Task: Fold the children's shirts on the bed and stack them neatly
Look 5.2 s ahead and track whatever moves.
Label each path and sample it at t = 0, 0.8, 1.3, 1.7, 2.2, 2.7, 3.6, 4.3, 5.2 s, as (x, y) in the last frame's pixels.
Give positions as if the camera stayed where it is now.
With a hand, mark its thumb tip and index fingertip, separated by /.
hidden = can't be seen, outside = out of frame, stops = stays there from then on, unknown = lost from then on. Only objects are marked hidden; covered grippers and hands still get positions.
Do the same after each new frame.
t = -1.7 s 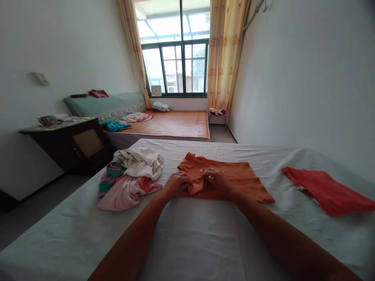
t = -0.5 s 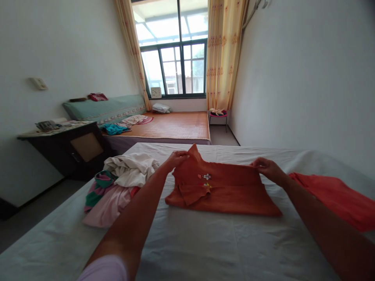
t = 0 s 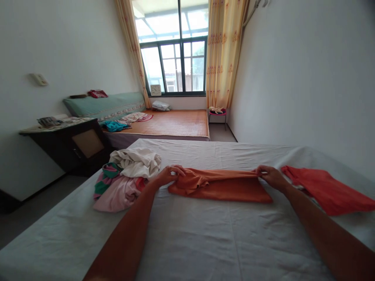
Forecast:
orange child's shirt: (220, 185) (223, 184) (222, 185) (217, 187) (223, 186) (221, 187) (214, 189) (223, 188) (219, 187)
left hand: (182, 178)/(186, 177) (183, 174)/(186, 169) (193, 181)/(195, 174) (198, 190)/(202, 180) (195, 188)/(199, 182) (186, 184)/(190, 184) (171, 184)/(178, 184) (190, 189)/(192, 179) (189, 189)/(192, 180)
right hand: (258, 175)/(257, 177) (201, 173)/(201, 170) (196, 188)/(191, 178) (219, 183)/(215, 175) (259, 182)/(256, 174) (257, 179)/(257, 175) (207, 178)/(207, 180) (202, 187)/(199, 178) (253, 182)/(262, 183)

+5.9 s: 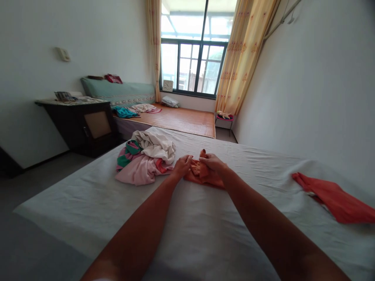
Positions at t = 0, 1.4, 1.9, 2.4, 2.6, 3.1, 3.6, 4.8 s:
orange child's shirt: (203, 172) (225, 168) (317, 149) (359, 193) stops
white T-shirt with cartoon print: (155, 145) (155, 145) (155, 145) (155, 145) (155, 145) (157, 142) (201, 162) (226, 162)
left hand: (192, 156)/(195, 159) (198, 164)/(198, 160) (199, 168)/(199, 164) (201, 172)/(203, 168) (197, 164)/(199, 161) (174, 151)/(170, 154) (233, 181)/(238, 178) (196, 146)/(194, 141)
right hand: (198, 158)/(201, 161) (233, 167)/(230, 160) (314, 152)/(310, 146) unknown

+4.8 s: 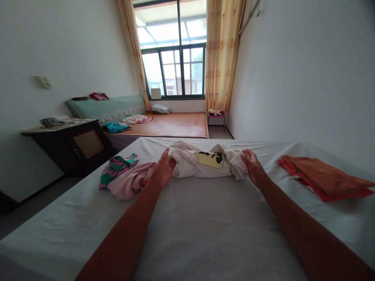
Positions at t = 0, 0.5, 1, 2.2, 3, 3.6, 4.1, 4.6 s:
white T-shirt with cartoon print: (206, 162) (212, 163) (215, 172) (219, 187) (214, 158) (213, 163) (213, 178) (207, 181)
left hand: (170, 153)/(171, 147) (181, 167)/(181, 157) (179, 164)/(175, 154) (184, 166)/(186, 165) (190, 129)/(189, 128) (193, 189)/(196, 187) (170, 217)/(175, 216) (176, 165)/(179, 161)
right hand: (242, 155)/(243, 149) (252, 156)/(249, 155) (249, 162)/(257, 154) (252, 153)/(251, 152) (253, 129)/(256, 124) (250, 165)/(250, 158) (290, 194)/(286, 195) (245, 165)/(242, 162)

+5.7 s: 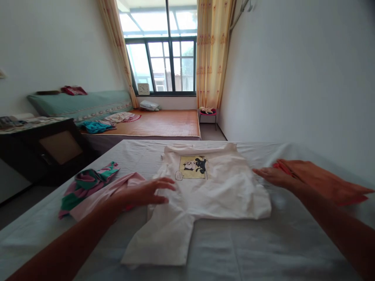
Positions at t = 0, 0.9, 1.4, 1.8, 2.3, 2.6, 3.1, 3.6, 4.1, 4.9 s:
white T-shirt with cartoon print: (206, 185) (220, 199) (224, 212) (222, 211) (220, 205) (214, 180) (214, 181) (214, 185) (210, 185) (207, 189)
left hand: (166, 201)/(176, 190) (166, 250)/(175, 244) outside outside (167, 240)/(173, 230) (168, 166)/(167, 165) (168, 192)/(170, 186) (164, 188)/(165, 178) (164, 182)/(170, 175) (160, 187)/(167, 179)
right hand: (252, 174)/(256, 178) (295, 201)/(283, 191) (303, 239)/(293, 226) (319, 236)/(305, 219) (298, 218)/(292, 215) unknown

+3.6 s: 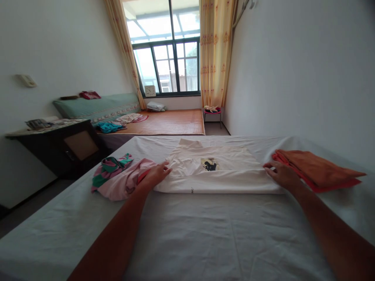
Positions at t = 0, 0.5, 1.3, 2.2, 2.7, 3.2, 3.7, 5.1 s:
white T-shirt with cartoon print: (214, 169) (210, 169) (206, 171) (210, 171) (213, 171) (213, 172) stops
left hand: (171, 171)/(172, 164) (171, 168)/(176, 162) (167, 171)/(174, 165) (168, 170)/(177, 165) (169, 169)/(173, 168) (168, 167)/(169, 167) (190, 180)/(190, 170) (180, 146)/(180, 144)

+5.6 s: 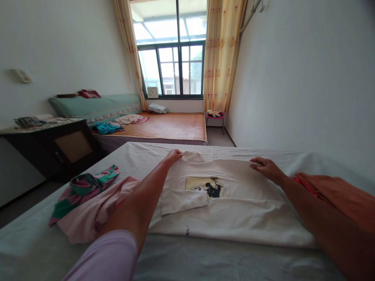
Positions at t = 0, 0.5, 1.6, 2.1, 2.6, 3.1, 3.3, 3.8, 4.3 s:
white T-shirt with cartoon print: (221, 197) (219, 198) (223, 209) (221, 207) stops
left hand: (182, 157)/(181, 158) (182, 156)/(178, 161) (168, 216)/(174, 213) (171, 176)/(170, 171) (169, 188)/(174, 176) (189, 207)/(195, 194) (189, 209)/(195, 195) (187, 211)/(195, 198) (165, 183)/(171, 180)
right hand: (251, 165)/(249, 163) (255, 178)/(254, 176) (284, 209)/(279, 203) (272, 190)/(270, 187) (233, 208)/(228, 204) (220, 211)/(211, 197) (222, 208)/(213, 196) (241, 194)/(236, 182) (246, 190)/(243, 180)

